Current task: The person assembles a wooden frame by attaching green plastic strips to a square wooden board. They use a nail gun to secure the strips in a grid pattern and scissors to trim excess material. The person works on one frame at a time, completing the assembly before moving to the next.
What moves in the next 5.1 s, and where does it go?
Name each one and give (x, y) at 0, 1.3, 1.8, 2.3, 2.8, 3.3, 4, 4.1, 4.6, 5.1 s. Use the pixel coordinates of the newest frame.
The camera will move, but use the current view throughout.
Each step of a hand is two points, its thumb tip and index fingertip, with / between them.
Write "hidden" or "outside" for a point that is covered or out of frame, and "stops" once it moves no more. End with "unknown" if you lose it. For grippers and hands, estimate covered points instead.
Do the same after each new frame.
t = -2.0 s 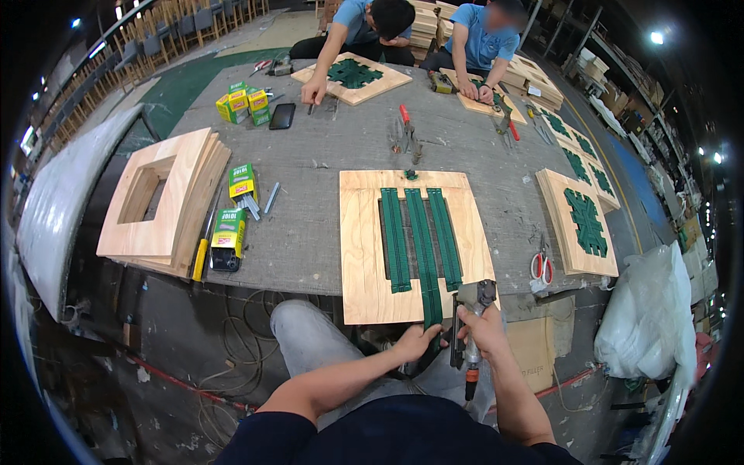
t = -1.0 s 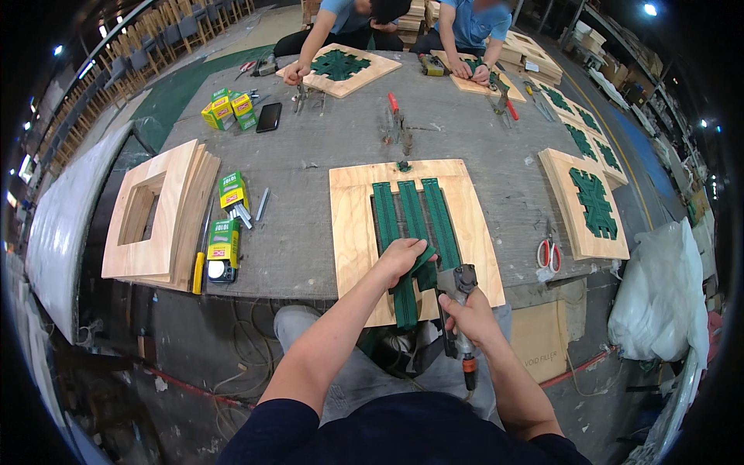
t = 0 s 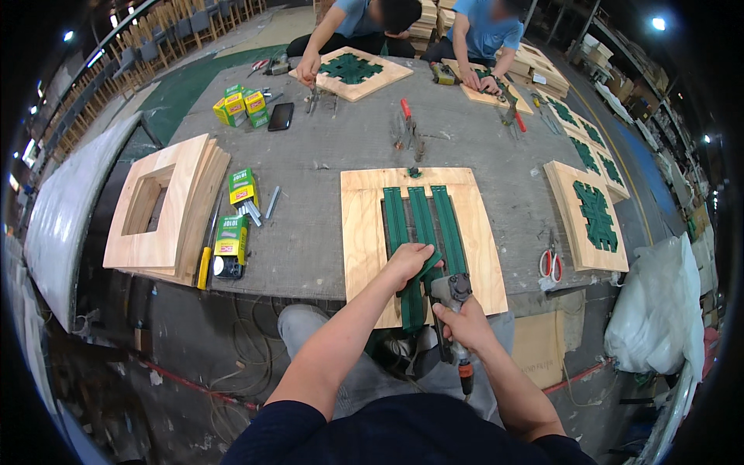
pneumatic staple gun: (453, 314) (527, 253) stops
red and white scissors: (551, 260) (551, 260) (568, 239) (488, 296) (472, 293) (500, 269) (551, 262) stops
long green webbing strap: (413, 293) (433, 292) (421, 300) (414, 300) (404, 304) (376, 282) (406, 291) (401, 271) (385, 269) (386, 269)
left hand: (433, 244)/(437, 255) (439, 302)/(428, 302) (436, 282)/(432, 288) (429, 252)/(431, 266) (424, 257)/(426, 268) (380, 284)/(386, 280) (416, 290)/(419, 284) (407, 253)/(411, 246) (387, 227)/(390, 207) (383, 242)/(390, 212)
right hand: (436, 307)/(440, 301) (540, 251)/(549, 251) (558, 254)/(569, 232) (481, 304)/(482, 282) (469, 302)/(467, 283) (498, 268)/(506, 253) (507, 256)/(521, 251) (514, 254)/(529, 244) (512, 205)/(517, 195) (391, 109)/(399, 108)

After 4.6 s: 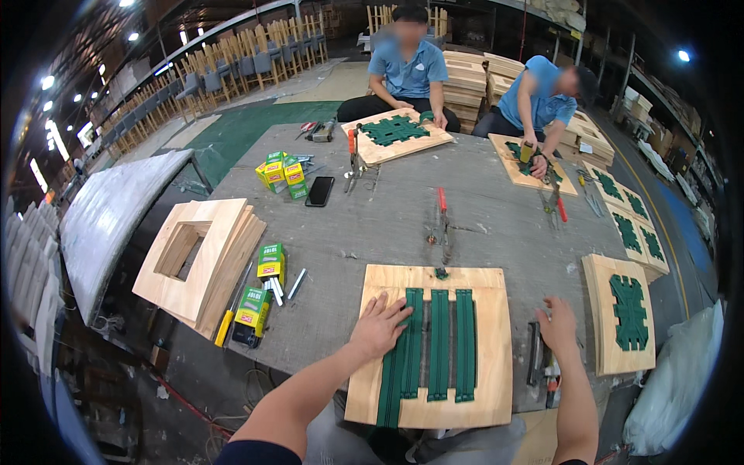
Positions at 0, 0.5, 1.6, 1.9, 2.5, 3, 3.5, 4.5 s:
square wooden frame with green straps: (436, 344) (436, 344) (429, 341) (436, 340) (400, 357) (422, 361) (424, 352) (430, 342)
long green webbing strap: (393, 366) (393, 367) (387, 371) (414, 430) (386, 453) (332, 427) (314, 403) (340, 394)
red-handled toggle clamp: (442, 227) (442, 227) (442, 206) stops
left hand: (403, 326)/(409, 306) (397, 339)/(408, 311) (392, 316)/(397, 298) (419, 434)/(430, 432) (385, 422)/(397, 418) (347, 403)/(359, 385) (335, 402)/(338, 398) (342, 399)/(338, 376)
right hand: (536, 311)/(543, 299) (427, 195)/(436, 193) (494, 385)/(505, 376) (497, 397)/(509, 389) (444, 421)/(440, 414) (493, 394)/(480, 379) (443, 410)/(439, 408) (446, 408)/(443, 412)

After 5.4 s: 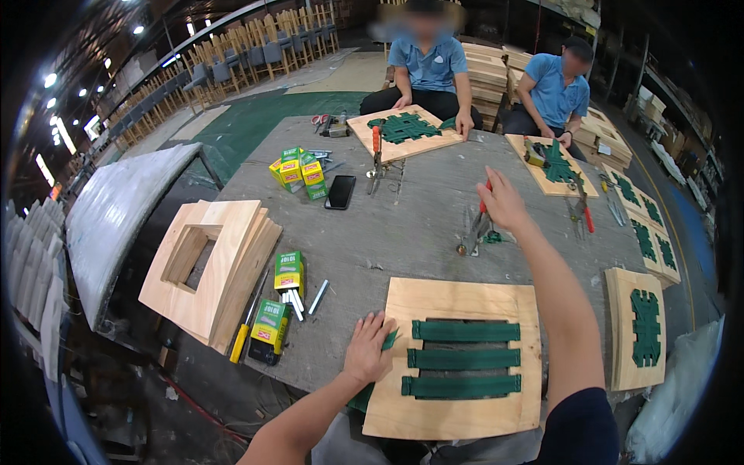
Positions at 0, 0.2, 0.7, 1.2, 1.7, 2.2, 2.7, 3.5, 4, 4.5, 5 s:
long green webbing strap: (378, 363) (375, 362) (371, 367) (376, 363) (353, 392) (365, 416) (371, 413) (425, 464) (432, 444) (439, 413) (434, 392)
red-handled toggle clamp: (480, 224) (474, 229) (467, 242) (476, 241) stops
left hand: (389, 343)/(392, 318) (385, 346)/(391, 321) (382, 351)/(387, 324) (390, 342)/(393, 318) (364, 394)/(364, 380) (367, 420)/(366, 400) (369, 421)/(370, 400) outside/(459, 452) (467, 434)/(479, 417) (439, 380)/(437, 374) (432, 374)/(427, 364)
right hand: (479, 184)/(489, 166) (460, 167)/(472, 163) (452, 187)/(462, 188) (529, 390)/(535, 381) (520, 419)/(539, 401) (507, 423)/(530, 402) (484, 437)/(512, 413) outside/(423, 455) outside/(416, 462) (432, 450)/(430, 447) (430, 425)/(434, 404)

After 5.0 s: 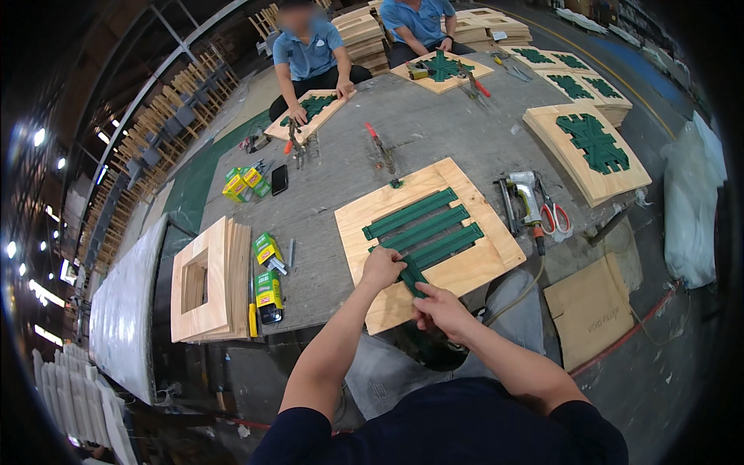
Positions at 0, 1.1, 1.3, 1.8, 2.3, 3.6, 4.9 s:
long green webbing strap: (413, 277) (416, 256) (397, 249) (411, 256) (400, 239) (394, 240) (404, 249)
left hand: (404, 264)/(398, 260) (409, 248)/(405, 252) (392, 228)/(392, 236) (394, 232)/(386, 223) (391, 233)/(383, 233) (377, 202)/(375, 203) (379, 209)/(381, 213)
right hand: (417, 301)/(418, 286) (423, 239)/(404, 252) (411, 269)/(402, 276) (412, 289)/(414, 284) (400, 244)/(395, 248) (397, 298)/(399, 288) (403, 228)/(403, 230)

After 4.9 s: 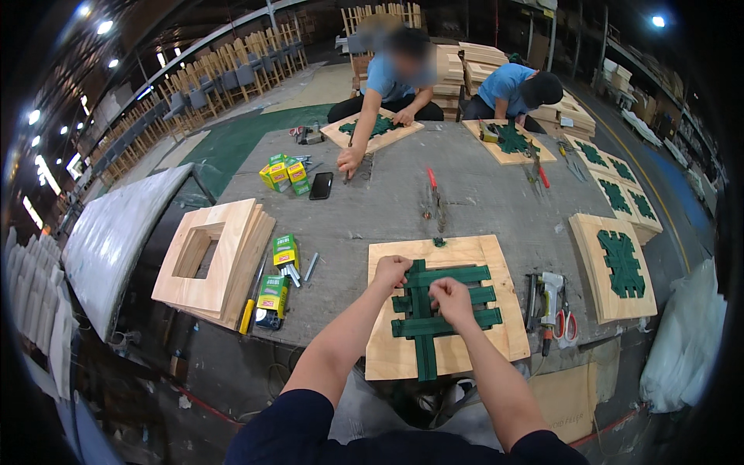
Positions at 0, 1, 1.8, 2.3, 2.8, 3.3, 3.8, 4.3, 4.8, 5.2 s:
long green webbing strap: (421, 308) (421, 309) (417, 316) (418, 313) (420, 313) (419, 314) (420, 311) (427, 323) (420, 312) (423, 314)
left hand: (411, 261)/(410, 265) (408, 271)/(409, 260) (409, 270)/(408, 268) (408, 269)/(408, 268) (409, 268)/(409, 268) (409, 269)/(409, 268) (408, 269)/(407, 265) (417, 311)/(422, 298) (407, 286)/(408, 272) (412, 285)/(412, 268)
right hand: (428, 289)/(427, 290) (421, 267)/(421, 264) (419, 269)/(419, 267) (419, 268)/(419, 266) (419, 268)/(420, 265) (419, 269)/(420, 265) (420, 268)/(421, 266) stops

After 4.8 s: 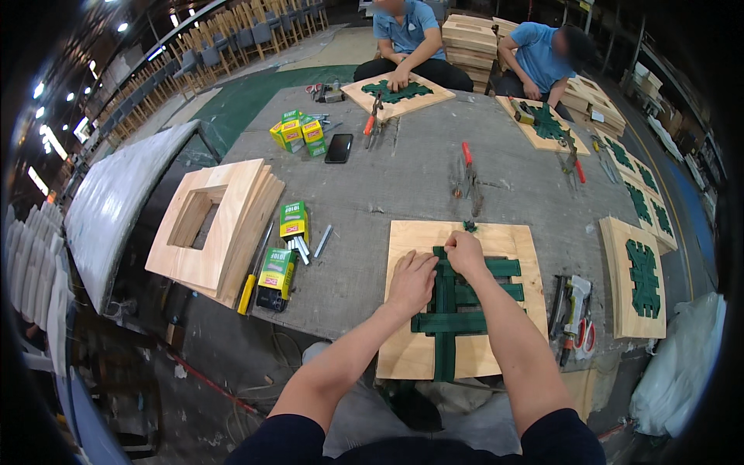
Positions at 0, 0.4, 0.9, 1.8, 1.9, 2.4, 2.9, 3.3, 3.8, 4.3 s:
pneumatic staple gun: (572, 309) (572, 309) (572, 309) (572, 309) (575, 315) (595, 318) (537, 307) (473, 271) (465, 268) (463, 268)
left hand: (436, 275)/(440, 260) (441, 273)/(443, 254) (426, 260)/(427, 240) (446, 273)/(446, 250) (450, 273)/(450, 250) unknown
right hand: (449, 248)/(452, 247) (452, 250)/(454, 249) (454, 248)/(455, 247) (571, 280)/(574, 282) (581, 301)/(589, 304) (582, 305)/(589, 304) (532, 275)/(533, 278) (464, 248)/(469, 251) (455, 247)/(462, 249) (454, 245)/(460, 248)

